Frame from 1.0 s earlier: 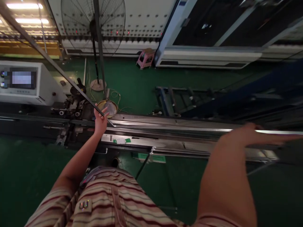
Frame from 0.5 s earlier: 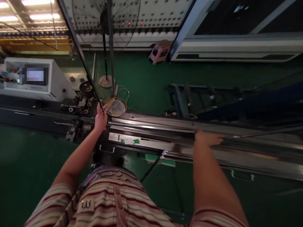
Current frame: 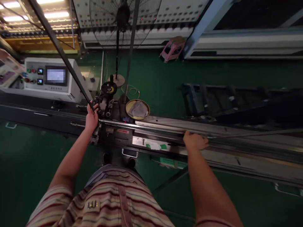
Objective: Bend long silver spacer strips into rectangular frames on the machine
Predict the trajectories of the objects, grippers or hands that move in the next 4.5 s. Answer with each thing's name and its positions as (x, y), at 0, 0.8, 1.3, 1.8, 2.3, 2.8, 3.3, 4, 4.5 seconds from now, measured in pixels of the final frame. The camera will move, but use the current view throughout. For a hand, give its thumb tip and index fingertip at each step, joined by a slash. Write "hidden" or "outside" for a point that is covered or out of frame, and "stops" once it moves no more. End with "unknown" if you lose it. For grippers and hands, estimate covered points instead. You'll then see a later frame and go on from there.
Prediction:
silver rectangular spacer frame: (147, 129) (96, 117) (67, 115) (31, 116) (12, 159) outside outside outside outside

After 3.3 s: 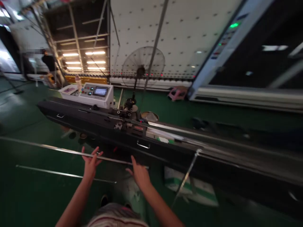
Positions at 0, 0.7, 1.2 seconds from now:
silver rectangular spacer frame: (76, 153) (101, 151) (105, 155)
left hand: (97, 153)/(85, 147) (77, 151)/(68, 140) (75, 153)/(77, 144)
right hand: (130, 167)/(134, 156) (159, 159)/(155, 148) (165, 156)/(152, 153)

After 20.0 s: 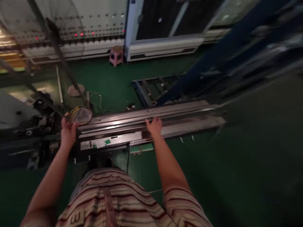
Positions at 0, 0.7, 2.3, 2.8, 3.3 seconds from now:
silver rectangular spacer frame: (128, 125) (122, 128) (70, 134) (40, 140) outside
left hand: (78, 125)/(69, 116) (72, 128)/(67, 121) unknown
right hand: (146, 120)/(153, 118) (142, 122)/(150, 122) (119, 114)/(123, 116) (85, 126)/(84, 129) (45, 138)/(46, 141)

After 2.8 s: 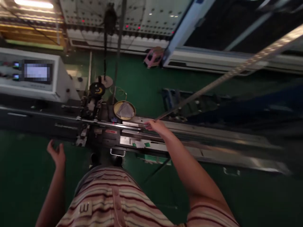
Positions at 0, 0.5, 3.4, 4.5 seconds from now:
silver rectangular spacer frame: (95, 120) (47, 120) (124, 126) (52, 118)
right hand: (147, 122)/(143, 124) (103, 120)/(101, 123) (156, 129)/(157, 129) (102, 119)/(100, 122)

